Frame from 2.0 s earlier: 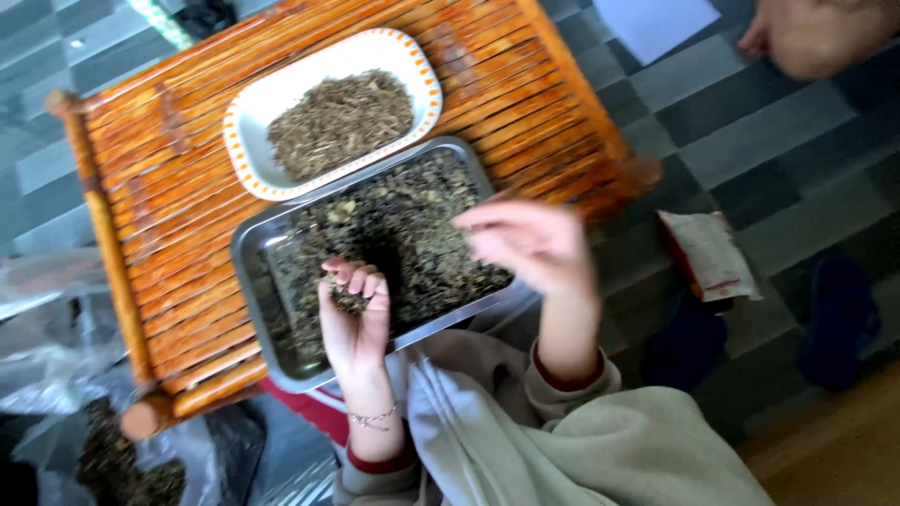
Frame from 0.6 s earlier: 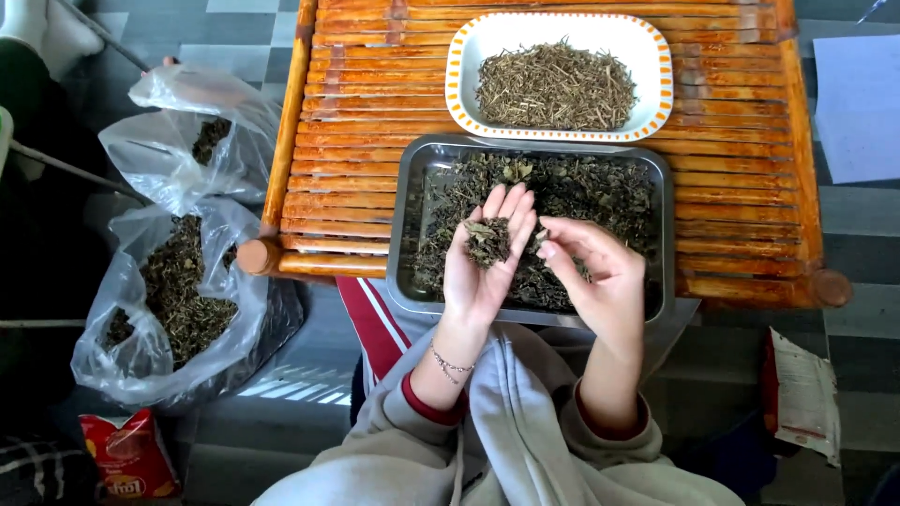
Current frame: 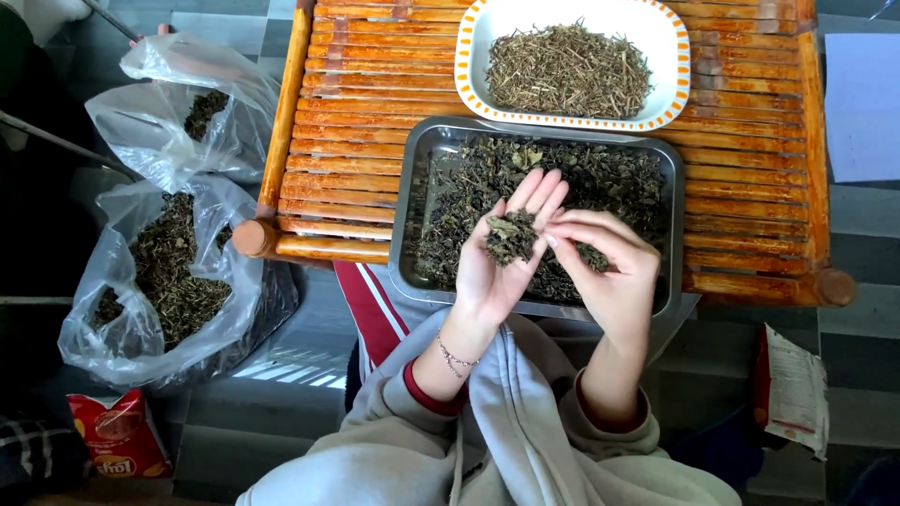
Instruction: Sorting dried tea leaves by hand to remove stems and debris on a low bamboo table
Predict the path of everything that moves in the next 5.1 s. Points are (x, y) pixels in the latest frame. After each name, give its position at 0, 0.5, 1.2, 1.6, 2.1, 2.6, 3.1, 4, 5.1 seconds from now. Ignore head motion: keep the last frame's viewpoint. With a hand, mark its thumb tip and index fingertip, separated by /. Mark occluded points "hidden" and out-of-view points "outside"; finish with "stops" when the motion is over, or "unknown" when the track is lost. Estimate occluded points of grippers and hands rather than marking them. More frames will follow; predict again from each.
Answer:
handful of dried tea leaves: (510, 236) (513, 238) (510, 232) (507, 231) (507, 229) (496, 223) (500, 229) stops
left hand: (502, 200)/(536, 167) (503, 198)/(545, 168) (507, 203)/(542, 172) (507, 205)/(538, 173) (505, 200)/(527, 169) (480, 188)/(519, 156) (477, 189)/(523, 182) (470, 181)/(519, 153) (464, 180)/(505, 189)
right hand: (550, 234)/(550, 229) (558, 214)/(561, 207) (555, 217)/(561, 218) (582, 194)/(578, 200) (605, 56)/(612, 55) (544, 167)/(544, 172) (525, 205)/(505, 197) (500, 227)/(504, 223) (496, 217)/(482, 209)

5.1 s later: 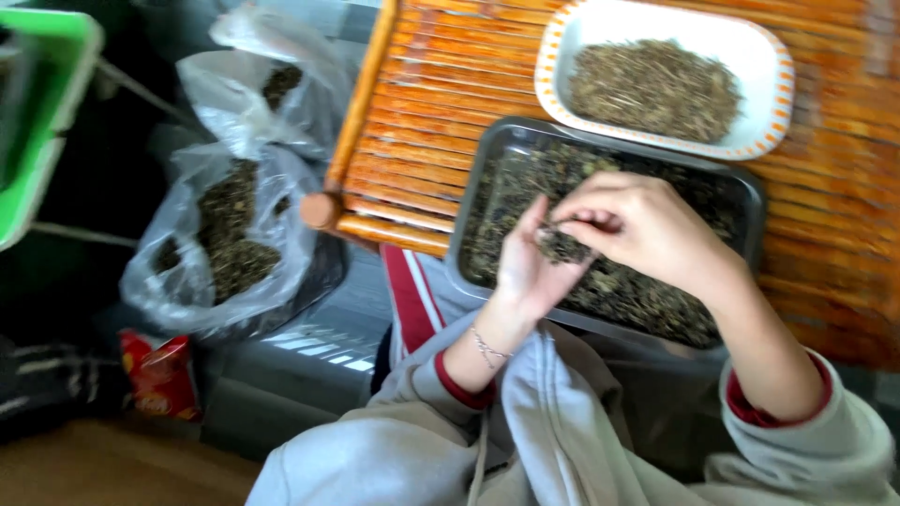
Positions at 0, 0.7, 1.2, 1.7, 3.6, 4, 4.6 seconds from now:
handful of dried tea leaves: (561, 245) (560, 246) (555, 230) (540, 239) hidden (438, 247) (536, 244)
left hand: (538, 188)/(581, 204) (548, 202)/(578, 208) (542, 197)/(546, 197) (536, 212)/(572, 183) unknown
right hand: (573, 231)/(560, 221) (576, 241)/(558, 229) (619, 185)/(631, 187) (738, 56)/(749, 27) outside (824, 413)/(793, 414) (603, 295)/(611, 257)

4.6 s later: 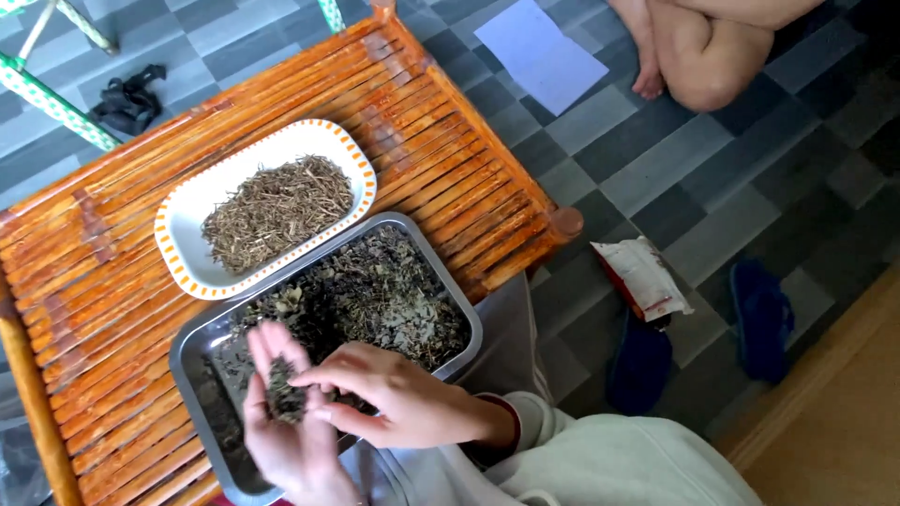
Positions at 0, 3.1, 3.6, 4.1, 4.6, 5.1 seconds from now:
handful of dried tea leaves: (285, 391) hidden hidden hidden hidden (341, 405)
right hand: (330, 414)/(299, 390) (566, 114)/(575, 81) (627, 236)/(621, 247) (402, 410)/(390, 424) (352, 397)/(311, 370) (356, 375)/(314, 360)

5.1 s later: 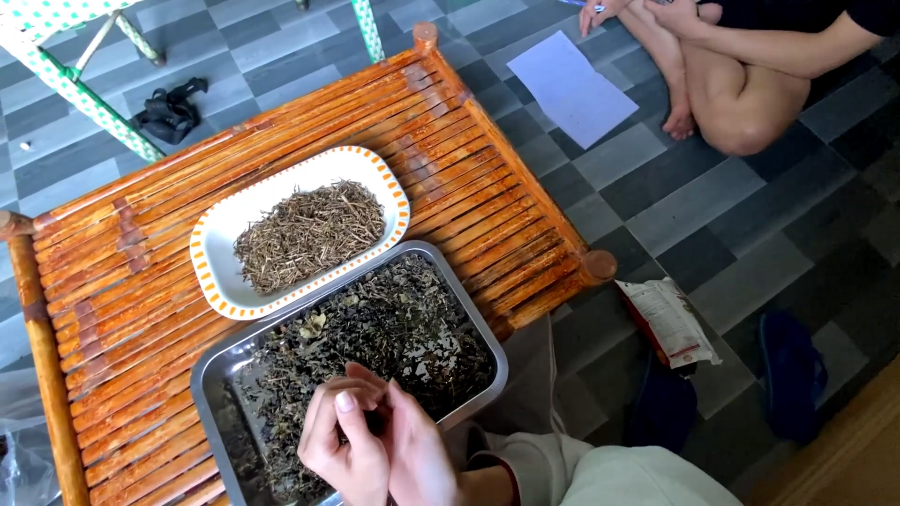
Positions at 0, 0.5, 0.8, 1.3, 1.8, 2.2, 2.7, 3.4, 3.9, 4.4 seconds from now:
handful of dried tea leaves: (375, 419) (381, 415) hidden hidden hidden (378, 385) (390, 335) (356, 420) stops
left hand: (349, 389)/(378, 401) (359, 390)/(393, 394) (354, 383)/(351, 340) (371, 389)/(353, 352) (384, 397)/(374, 356) (294, 426)/(253, 368) (314, 391)/(270, 354) (328, 381)/(323, 363) (331, 372)/(342, 359) (314, 393)/(331, 337)
right hand: (390, 389)/(349, 371) (384, 384)/(348, 369) (387, 385)/(357, 366) (455, 389)/(440, 382) unknown

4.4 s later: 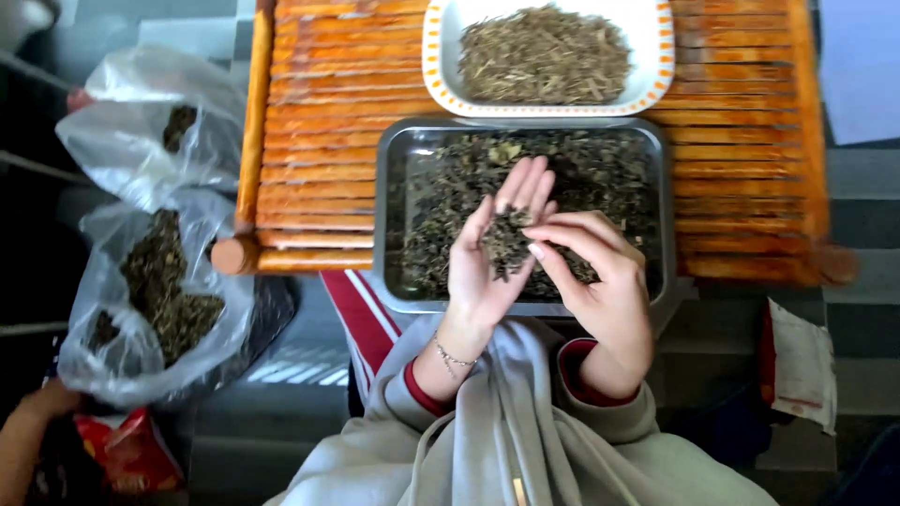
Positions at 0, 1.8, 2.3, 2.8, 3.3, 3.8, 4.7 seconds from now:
handful of dried tea leaves: (506, 240) (484, 217) (470, 232) (511, 227) (500, 244) (508, 217) (482, 203)
left hand: (489, 198)/(523, 157) (476, 185)/(505, 161) (466, 196)/(486, 184) (506, 185)/(526, 171) (491, 208)/(535, 168) (491, 175)/(532, 125) (462, 181)/(474, 131)

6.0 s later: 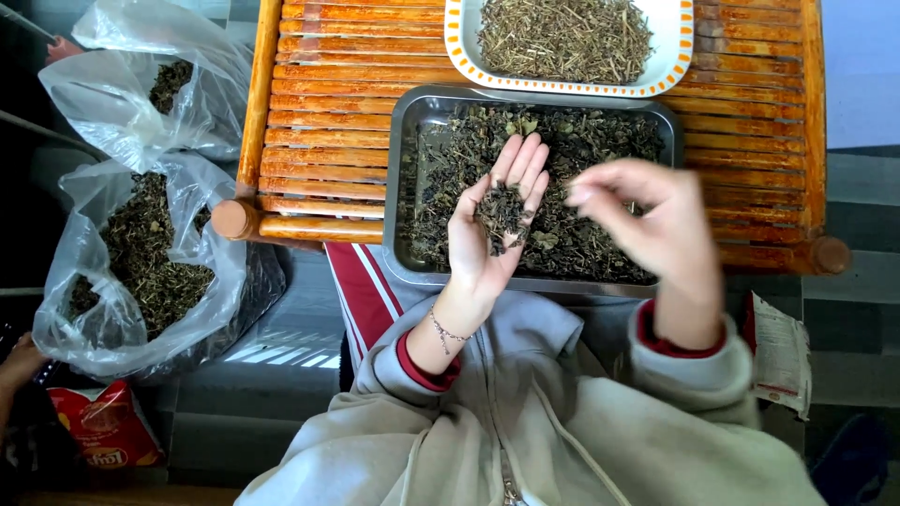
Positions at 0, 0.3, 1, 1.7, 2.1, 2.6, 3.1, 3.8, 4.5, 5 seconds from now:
left hand: (486, 178)/(517, 134) (491, 169)/(528, 128) (496, 171)/(530, 165) (501, 170)/(545, 141) (499, 172)/(543, 138) (488, 165)/(533, 161) (493, 165)/(541, 152) (514, 175)/(543, 162) (501, 161)/(545, 136) (483, 160)/(529, 133)
right hand: (581, 195)/(574, 183) (663, 58)/(658, 52) (512, 190)/(511, 182) (563, 109)/(555, 96) (569, 94)/(570, 89) (522, 191)/(507, 182) (526, 181)/(514, 171) (525, 162)/(528, 156) (590, 40)/(585, 29) (518, 209)/(508, 203)

